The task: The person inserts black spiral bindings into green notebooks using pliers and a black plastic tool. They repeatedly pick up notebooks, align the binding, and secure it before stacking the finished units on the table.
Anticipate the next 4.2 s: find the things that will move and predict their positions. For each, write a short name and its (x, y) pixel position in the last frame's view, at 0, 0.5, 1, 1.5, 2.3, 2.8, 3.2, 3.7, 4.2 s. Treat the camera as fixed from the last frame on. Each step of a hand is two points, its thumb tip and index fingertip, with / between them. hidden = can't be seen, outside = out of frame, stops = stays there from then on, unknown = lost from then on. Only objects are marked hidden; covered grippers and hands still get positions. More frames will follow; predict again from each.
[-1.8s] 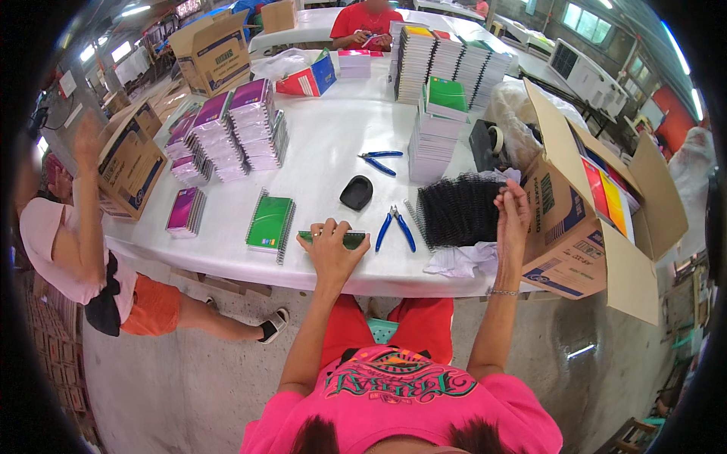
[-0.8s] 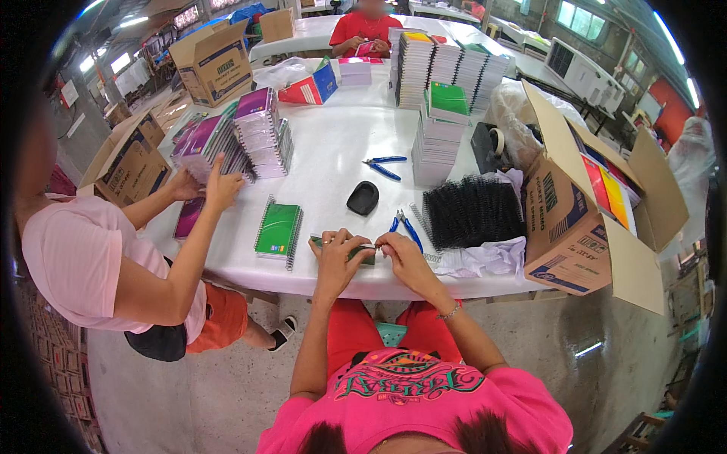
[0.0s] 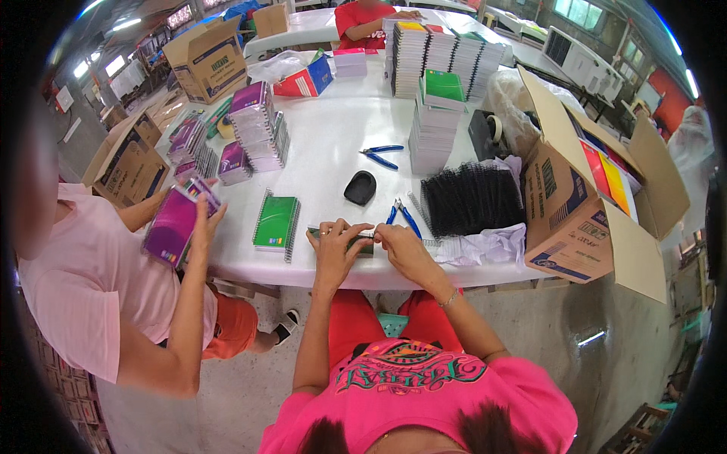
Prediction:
black spiral coil: (411, 239) (409, 237) (401, 240) (390, 241) (387, 243) (384, 245) (379, 248) (376, 244) (368, 237)
black plastic tool: (360, 187) (360, 187) (360, 187) (360, 189) (370, 208) (383, 217) (374, 236) (364, 234) (359, 222)
left hand: (368, 242)/(368, 228) (367, 239)/(368, 223) (351, 236)/(329, 208) (355, 244)/(325, 224) (356, 246)/(319, 211) (358, 251)/(313, 209) (360, 250)/(318, 209) (361, 249)/(325, 211) (360, 247)/(328, 210)
right hand: (381, 239)/(381, 236) (373, 234)/(377, 229) (364, 235)/(371, 235) (365, 210)/(366, 190) (388, 202)/(380, 209) (380, 234)/(391, 229) (382, 240)/(386, 233) (379, 239)/(382, 235) (356, 234)/(368, 223)

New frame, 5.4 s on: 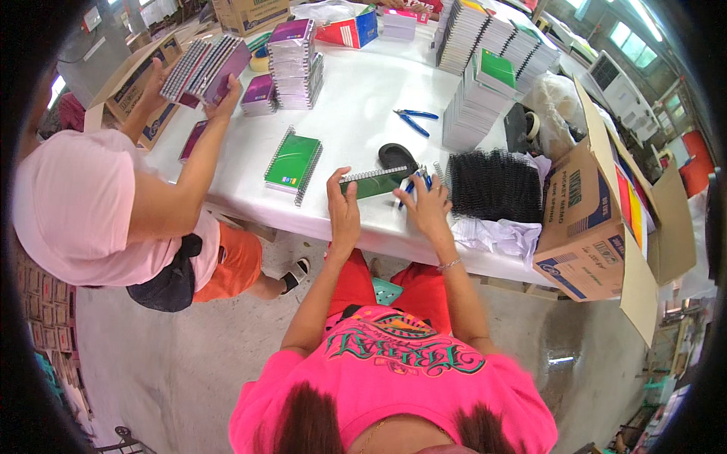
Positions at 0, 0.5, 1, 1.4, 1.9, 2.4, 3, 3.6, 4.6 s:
green notebook: (373, 184) (380, 186) (377, 184) (381, 184) (380, 185) (373, 182) (281, 153) (298, 158) (294, 159)
black spiral coil: (379, 173) (385, 176) (382, 175) (385, 176) (383, 178) (370, 169) (297, 143) (310, 170) (309, 170)
blue-handled pliers: (418, 184) (420, 193) (380, 211) (363, 216) (362, 218) (398, 225) (417, 198) (416, 197) (428, 196)
left hand: (352, 182)/(346, 169) (357, 187)/(355, 180) (359, 190)/(357, 180) (353, 194)/(359, 181) (350, 195)/(356, 183) (344, 188)/(349, 172) (281, 112)/(298, 103) (300, 147)/(295, 129) (281, 145)/(276, 130)
right hand: (394, 194)/(414, 178) (414, 207)/(424, 177) (373, 220)/(382, 194) (357, 219)/(362, 194) (357, 219)/(364, 203) (383, 207)/(386, 207) (405, 195)/(414, 183) (404, 196)/(413, 183) (406, 176)/(414, 164)

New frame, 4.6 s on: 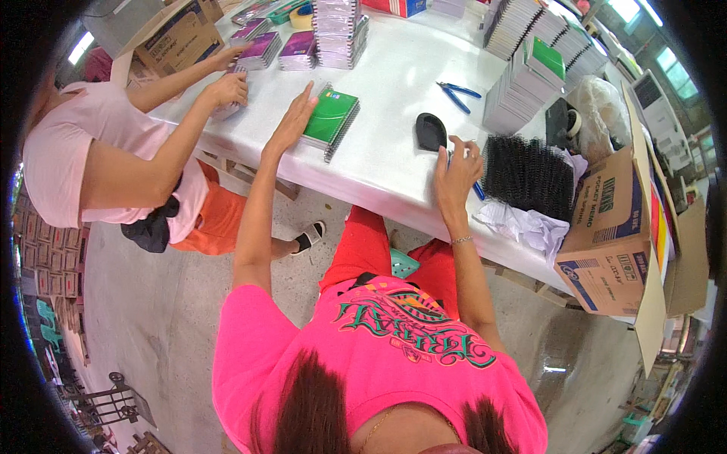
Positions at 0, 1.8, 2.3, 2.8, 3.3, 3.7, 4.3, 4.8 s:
green notebook: (549, 58) (549, 58) (551, 59) (427, 161) (408, 178) stops
left hand: (316, 101)/(313, 85) (279, 131)/(270, 105) (417, 181)/(425, 166) (409, 167)/(428, 134) (394, 183)/(412, 170) (394, 185)/(408, 171) (437, 193)/(414, 172) (443, 193)/(417, 180)
right hand: (443, 150)/(452, 139) (570, 58)/(580, 61) (550, 64)/(556, 74) (438, 172)/(430, 150) (521, 336)/(553, 283) outside (526, 167)/(532, 167) (552, 189)/(562, 182)

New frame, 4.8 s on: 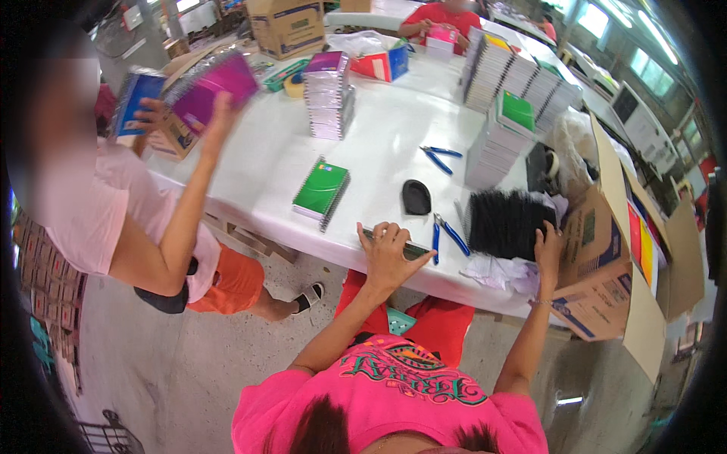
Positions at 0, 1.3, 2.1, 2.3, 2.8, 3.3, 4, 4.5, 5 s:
green notebook: (395, 244) (392, 243) (390, 240) (390, 240) (390, 240) (390, 242) (392, 240) (386, 231) (384, 228)
black spiral coil: hidden (539, 241) (457, 251) (456, 252) (456, 252) (452, 252) (432, 242) (426, 246) (427, 247)
left hand: (430, 253)/(405, 242) (422, 250)/(404, 237) (420, 248)/(408, 235) (420, 249)/(410, 236) (421, 247)/(409, 236) (418, 247)/(408, 237) (400, 244)/(382, 222) (389, 236)/(372, 211) (392, 235)/(372, 199)
right hand: (536, 231)/(545, 222) (548, 232)/(548, 224) (436, 249)/(437, 240) (436, 247)/(437, 240) (432, 245)/(430, 240) (427, 244)/(431, 240) (435, 233)/(431, 222) (441, 217)/(432, 198) (405, 222)/(412, 202)

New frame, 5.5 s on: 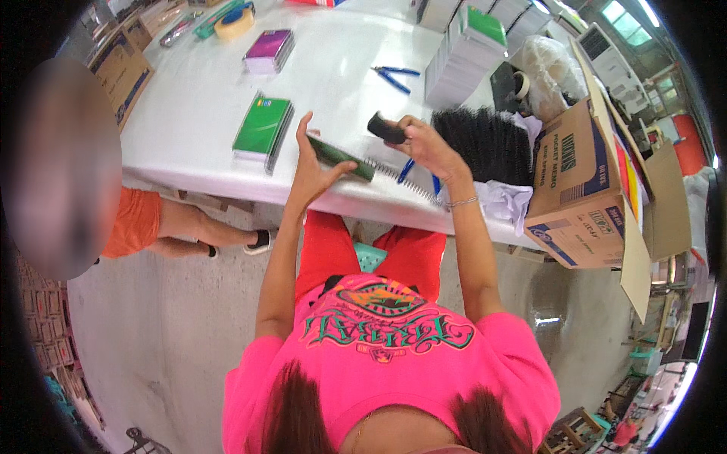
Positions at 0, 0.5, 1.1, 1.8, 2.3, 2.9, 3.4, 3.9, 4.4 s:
green notebook: (341, 159) (344, 158) (348, 159) (349, 155) (349, 155) (351, 159) (355, 147) (361, 149) (369, 151)
black spiral coil: (398, 177) (390, 176) (385, 174) (373, 162) (365, 155) (364, 158) (360, 135) (366, 138) (380, 141)
black plastic tool: (386, 129) (391, 143) (386, 138) (373, 145) (364, 138) (349, 132) (360, 108) stops
left hand: (356, 168)/(307, 115) (358, 168)/(313, 115) (361, 167)/(322, 115) (339, 147)/(336, 129) (339, 145)/(335, 118) (341, 148)/(336, 117) (338, 145)/(334, 129) (340, 151)/(336, 139) (348, 155)/(344, 144)
right hand: (405, 126)/(400, 133) (394, 160)/(400, 156) (394, 145)/(400, 145) (378, 152)/(377, 151) (362, 142)/(366, 141) (357, 142)/(357, 145) (374, 122)/(381, 99) (374, 149)/(390, 128) (398, 183)/(416, 158)

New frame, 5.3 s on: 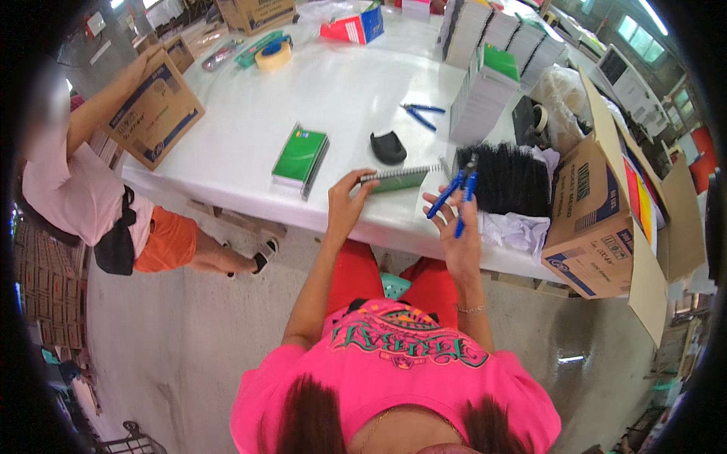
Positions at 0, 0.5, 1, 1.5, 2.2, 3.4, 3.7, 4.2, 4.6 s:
green notebook: (394, 182) (396, 177) (395, 176) (327, 137) (298, 152) stops
black spiral coil: (401, 173) (400, 166) (399, 165) (321, 112) (278, 143) (283, 146) stops
black plastic tool: (389, 148) (389, 148) (389, 148) (389, 148) (389, 148) (389, 148) (389, 148) (390, 148) (408, 133)
blue-handled pliers: (459, 192) (377, 208) (375, 208) (413, 194) (420, 191) stops
left hand: (374, 182)/(371, 173) (369, 177)/(373, 169) (365, 181)/(370, 171) (303, 144)/(294, 133) (272, 157)/(267, 160) (274, 162)/(265, 162) (278, 180)/(271, 173) (395, 172)/(391, 150) (408, 149)/(400, 126)
right hand: (465, 204)/(454, 192) (374, 230)/(387, 191) (371, 227)/(382, 196) (410, 206)/(420, 181) (414, 202)/(426, 181) (411, 199)/(426, 181) (461, 155)/(470, 142) (528, 68)/(530, 69) (504, 60)/(518, 70)

